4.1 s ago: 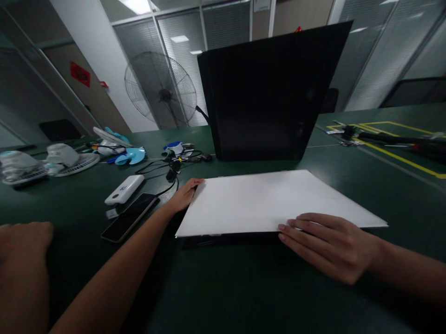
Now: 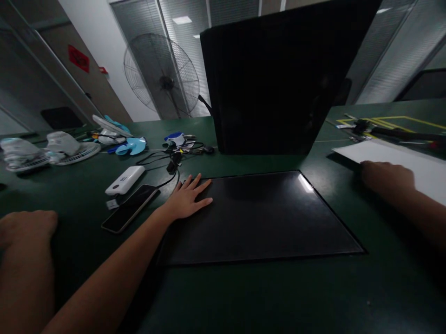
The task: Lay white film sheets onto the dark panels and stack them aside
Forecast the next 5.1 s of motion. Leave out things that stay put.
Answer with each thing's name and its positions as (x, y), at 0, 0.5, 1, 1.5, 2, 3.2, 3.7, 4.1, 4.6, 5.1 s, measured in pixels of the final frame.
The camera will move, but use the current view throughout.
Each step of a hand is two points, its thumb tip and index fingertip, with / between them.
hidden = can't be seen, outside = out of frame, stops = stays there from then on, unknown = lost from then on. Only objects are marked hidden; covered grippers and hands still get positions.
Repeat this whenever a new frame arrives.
opaque white sheet: (411, 169) (429, 171) stops
translucent white film sheet: (411, 169) (386, 162) (376, 134) (291, 216) (268, 217) (190, 237) hidden hidden hidden hidden
translucent white film sheet: hidden hidden (427, 175) (427, 175) (427, 175) (287, 213) (270, 212) (265, 212) (265, 212) hidden
translucent white film sheet: hidden hidden hidden hidden hidden (412, 167) (412, 167) (400, 157) (336, 202) (277, 214)
left hand: (211, 201)/(210, 181) (210, 199)/(209, 180) (214, 195)/(210, 179) (218, 196)/(215, 177) (206, 196)/(215, 186) (215, 200)/(212, 181) (211, 193)/(213, 188) (208, 191)/(209, 184) (208, 186)/(209, 181) (206, 194)/(211, 179)
right hand: (365, 169)/(366, 169) (364, 167)/(373, 164) (385, 149)/(394, 148) (253, 274)/(238, 246) (344, 168)/(350, 156) (287, 281)/(260, 225) (373, 170)/(378, 164) (394, 165)/(396, 170) (293, 234)/(280, 222) (316, 186)/(307, 173)

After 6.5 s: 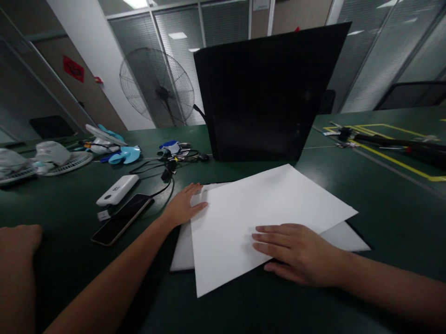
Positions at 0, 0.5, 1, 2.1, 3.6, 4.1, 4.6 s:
opaque white sheet: (258, 218) (250, 213) (255, 220) (259, 211) hidden hidden (403, 187)
left hand: (207, 203)/(203, 187) (202, 195)/(201, 187) (201, 193)/(200, 187) (191, 192)/(197, 187) (205, 204)/(199, 180) (203, 203)/(200, 183) (199, 193)/(202, 187)
right hand: (272, 260)/(255, 244) (296, 245)/(282, 210) (300, 263)/(284, 226) (317, 265)/(290, 249) unknown

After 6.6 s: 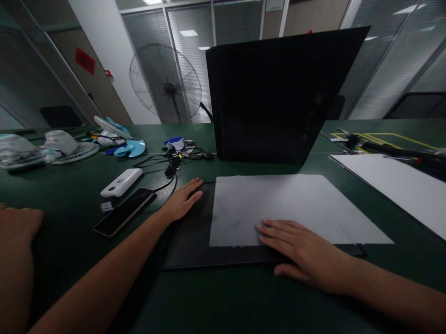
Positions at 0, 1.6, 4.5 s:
translucent white film sheet: (282, 207) (252, 211) (257, 212)
right hand: (278, 268)/(260, 241) (277, 259)/(256, 234) (353, 186)/(354, 184)

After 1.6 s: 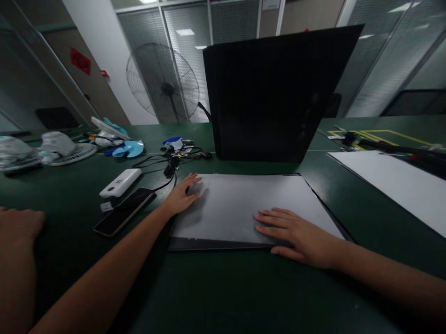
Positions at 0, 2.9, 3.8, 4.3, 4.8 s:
right hand: (275, 253)/(255, 229) (348, 181)/(350, 180) stops

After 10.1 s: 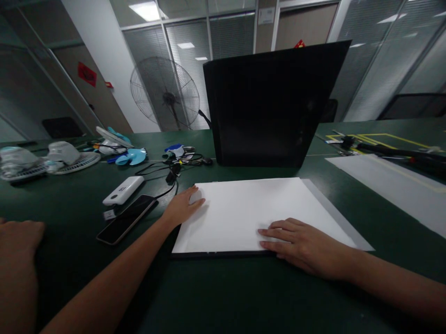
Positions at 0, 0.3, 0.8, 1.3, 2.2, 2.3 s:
translucent white film sheet: (265, 213) (256, 214) (254, 215) (254, 215) hidden hidden
translucent white film sheet: (394, 187) (394, 187) (394, 187) (343, 153) (265, 213) (261, 213)
right hand: (283, 257)/(259, 245) (288, 235)/(268, 218) (361, 188)/(374, 188) (342, 180)/(340, 166) (279, 247)/(264, 239) (280, 260)/(260, 245)

